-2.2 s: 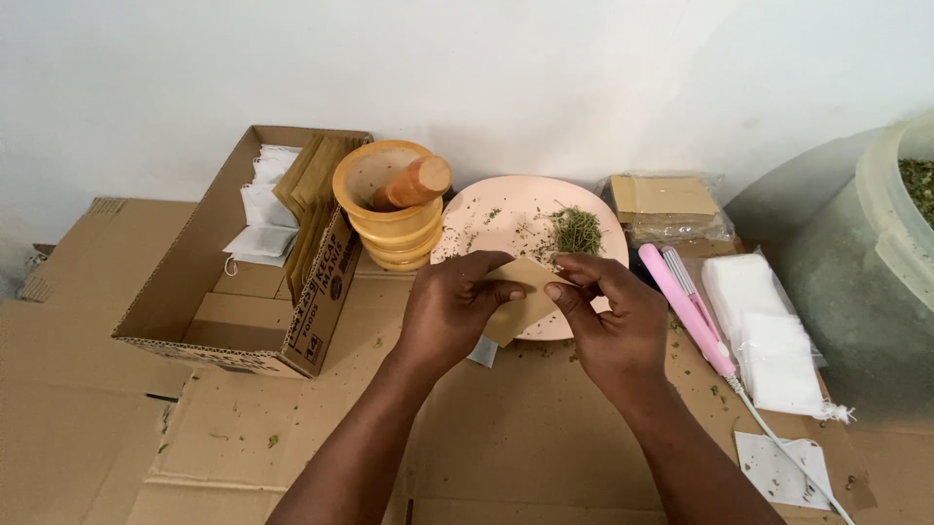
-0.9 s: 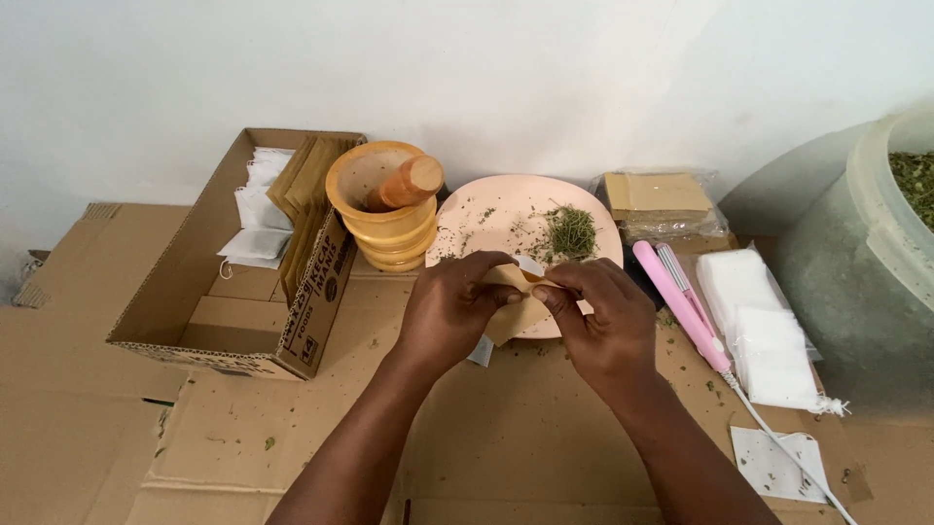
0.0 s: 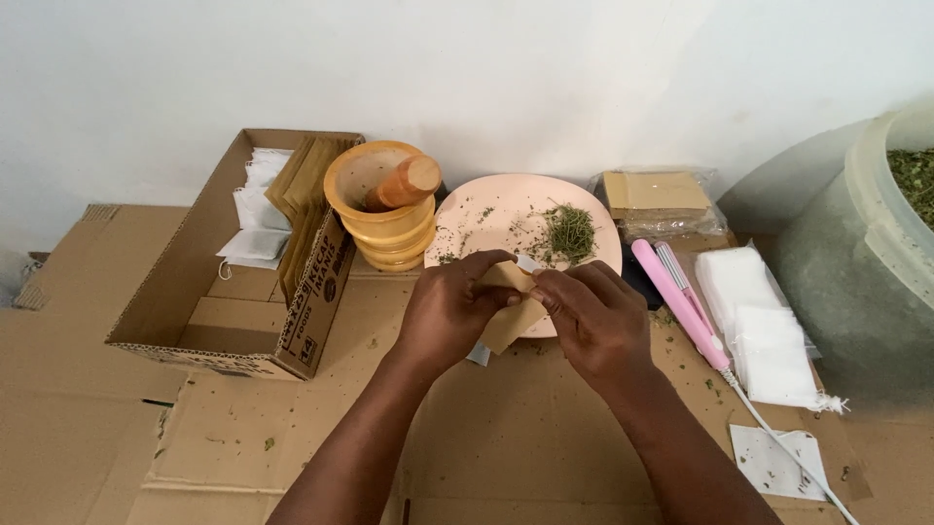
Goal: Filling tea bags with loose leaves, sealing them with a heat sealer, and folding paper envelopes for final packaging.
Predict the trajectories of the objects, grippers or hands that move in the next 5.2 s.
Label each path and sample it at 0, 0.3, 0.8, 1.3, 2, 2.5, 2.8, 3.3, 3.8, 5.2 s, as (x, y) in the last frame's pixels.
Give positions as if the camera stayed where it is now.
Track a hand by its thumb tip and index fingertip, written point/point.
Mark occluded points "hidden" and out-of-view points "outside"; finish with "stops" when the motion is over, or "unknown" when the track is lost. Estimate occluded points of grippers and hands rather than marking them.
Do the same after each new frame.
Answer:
brown paper envelope: (508, 309) (508, 310) (507, 302) (508, 295) (506, 296) (506, 296) (504, 296) (505, 288) (505, 290) (517, 276)
left hand: (517, 296)/(512, 259) (519, 297)/(512, 259) (515, 292)/(509, 250) (502, 292)/(508, 252) (499, 299)/(501, 263) (504, 302)/(504, 265) (499, 301)/(500, 262) (490, 296)/(491, 261) (496, 300)/(500, 266) (479, 280)/(479, 236)
right hand: (540, 286)/(530, 277) (540, 290)/(524, 275) (537, 284)/(527, 266) (539, 287)/(548, 244) (554, 276)/(561, 247) (548, 280)/(543, 272) (547, 277)/(547, 270) (542, 290)/(556, 273) (530, 300)/(533, 282) (553, 283)/(541, 280)

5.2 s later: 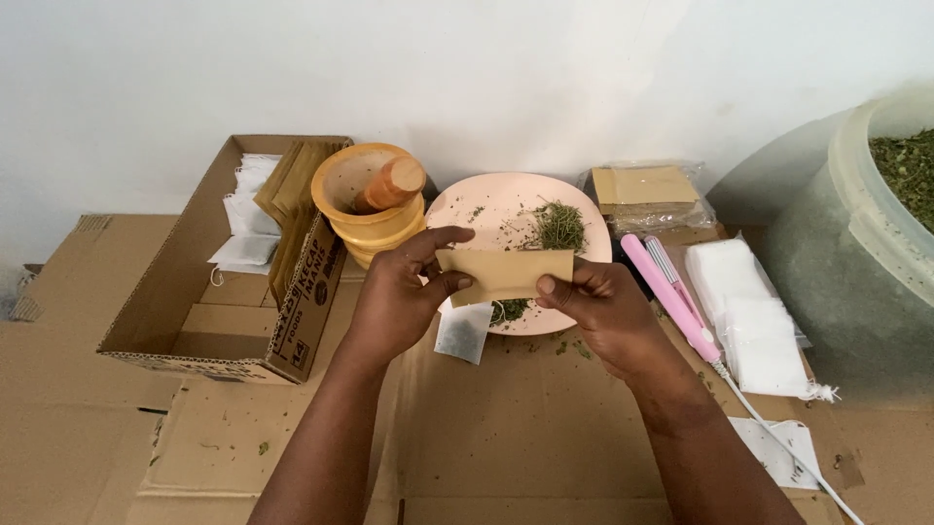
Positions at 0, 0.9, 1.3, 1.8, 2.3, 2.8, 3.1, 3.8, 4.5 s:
brown paper envelope: (505, 274) (506, 265) (509, 264) (507, 265) (484, 317) (476, 321) (470, 305) (473, 303) (492, 294)
left hand: (467, 279)/(466, 235) (455, 269)/(463, 245) (456, 256)/(467, 242) (437, 244)/(458, 249) (492, 381)/(492, 261) (479, 367)/(503, 286) (471, 349)/(489, 280) (468, 343)/(485, 261) (487, 352)/(491, 252)
right hand: (541, 280)/(530, 277) (548, 266)/(531, 269) (549, 268)/(535, 264) (553, 269)/(532, 258) (513, 329)/(525, 328) (496, 362)/(520, 361) (521, 306)/(500, 291) (519, 332)/(486, 310) (529, 294)/(527, 320)

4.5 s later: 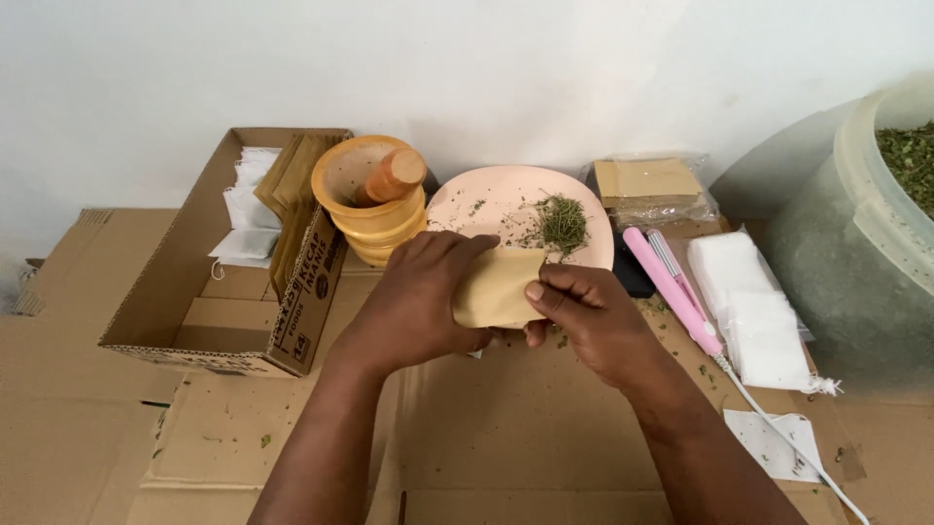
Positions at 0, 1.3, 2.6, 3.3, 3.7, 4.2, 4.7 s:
brown paper envelope: (493, 287) (503, 270) (488, 290) (471, 284) (474, 286) (469, 286) (453, 278)
left hand: (488, 345)/(491, 245) (447, 296)/(450, 242) (494, 338)/(497, 256) (480, 327)/(478, 249) (490, 334)/(489, 245) (483, 326)/(484, 252) (471, 315)/(468, 242)
right hand: (530, 287)/(528, 314) (562, 272)/(547, 280) (512, 304)/(491, 305) (522, 301)/(499, 289) (512, 307)/(489, 298) (505, 309)/(482, 296) (529, 278)/(513, 261)

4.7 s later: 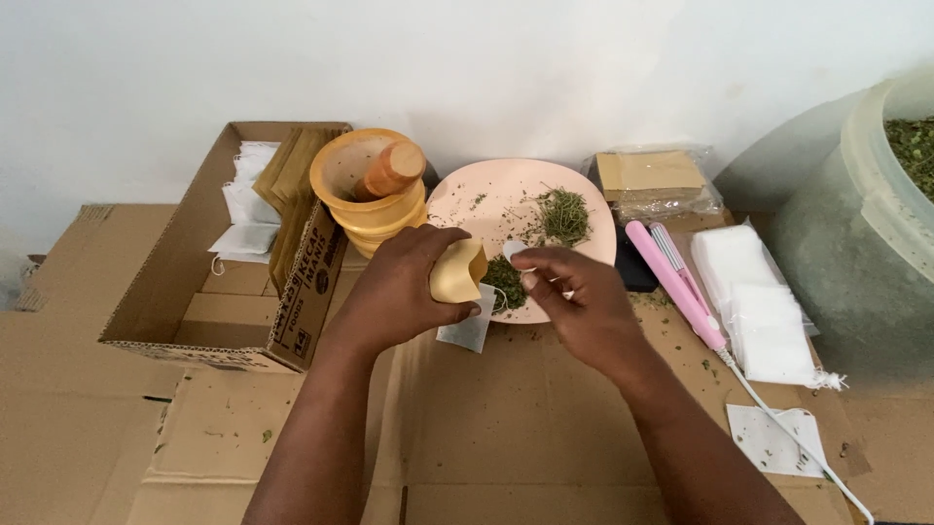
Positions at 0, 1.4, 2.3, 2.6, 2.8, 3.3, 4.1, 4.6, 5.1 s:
brown paper envelope: (454, 273) (447, 269) (458, 274) (461, 278) (464, 278) (467, 282) (471, 289) stops
filled white tea bag with string: (467, 322) (531, 265) (529, 266) (529, 265) (531, 264) (530, 265) (536, 273) stops
left hand: (473, 310)/(469, 236) (463, 311)/(462, 235) (473, 313)/(470, 242) (479, 319)/(477, 243) (482, 318)/(482, 243) (479, 323)/(481, 243) (478, 337)/(484, 249) stops
right hand: (530, 273)/(514, 255) (559, 253)/(560, 257) (552, 253)/(561, 252) (550, 256)/(558, 255) (549, 257)/(555, 255) (548, 257)/(556, 254) (514, 285)/(530, 266) stops

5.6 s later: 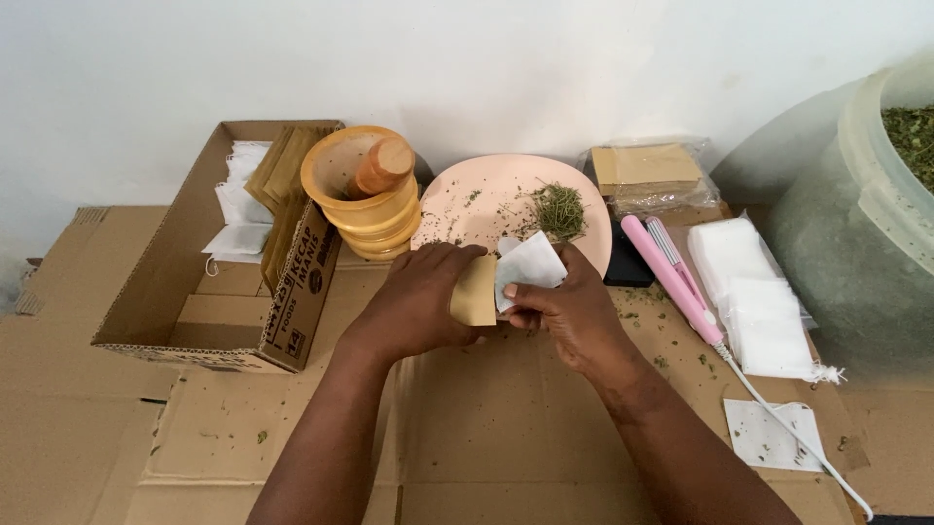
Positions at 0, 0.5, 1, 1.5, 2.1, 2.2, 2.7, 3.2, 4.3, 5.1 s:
brown paper envelope: (471, 293) (475, 288) (478, 287) (477, 287) (475, 288) (477, 289) (481, 293) (480, 293) (476, 308) (489, 265)
filled white tea bag with string: (527, 268) (527, 268) (531, 263) (523, 269) (514, 283) (513, 285) (514, 290) (512, 290) (507, 302) (541, 264)
left hand: (481, 340)/(482, 253) (482, 334)/(481, 250) (487, 331)/(482, 248) (485, 330)/(482, 246) (482, 333)/(481, 248) (481, 334)/(483, 250) (485, 338)/(492, 252) (485, 337)/(492, 253) (491, 357)/(508, 265) (455, 278)/(477, 256)
right hand: (503, 288)/(527, 262) (502, 280)/(529, 261) (503, 280)/(529, 261) (521, 268)/(522, 262) (512, 280)/(518, 275) (508, 283)/(515, 277) (512, 291)/(522, 281) (515, 285)/(526, 280) (518, 313)/(494, 295) (529, 277)/(523, 264)

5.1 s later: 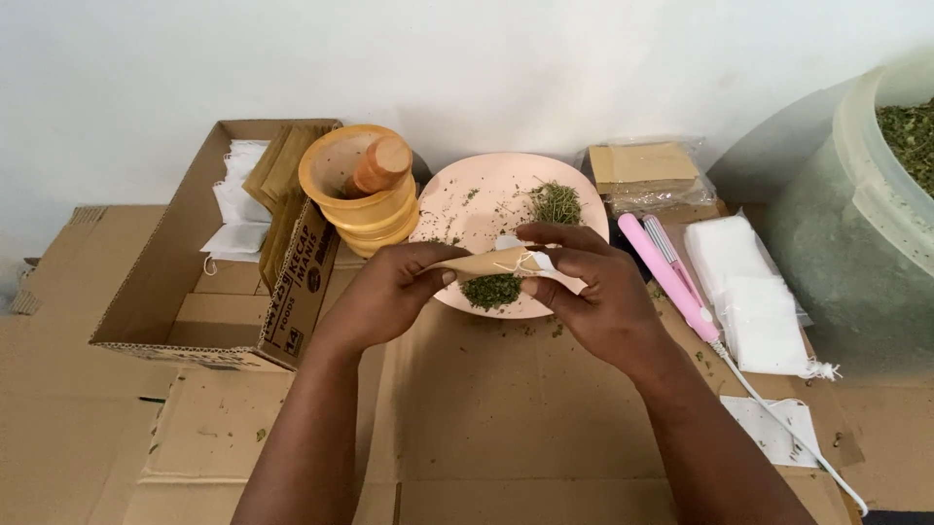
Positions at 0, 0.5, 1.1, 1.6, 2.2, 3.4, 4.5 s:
brown paper envelope: (486, 264) (491, 272) (505, 280) (519, 259) (474, 276) (468, 283) (456, 275)
left hand: (453, 277)/(474, 255) (450, 267)/(479, 246) (458, 279)/(489, 259) (452, 240)/(474, 221) (426, 242)/(424, 222) (425, 248)/(443, 226) (403, 245)/(426, 222)
right hand: (525, 276)/(520, 262) (511, 288)/(520, 294) (511, 308)/(554, 323) (522, 280)/(523, 216) (504, 318)/(501, 313) (502, 326)/(490, 325) (497, 321)/(489, 315)

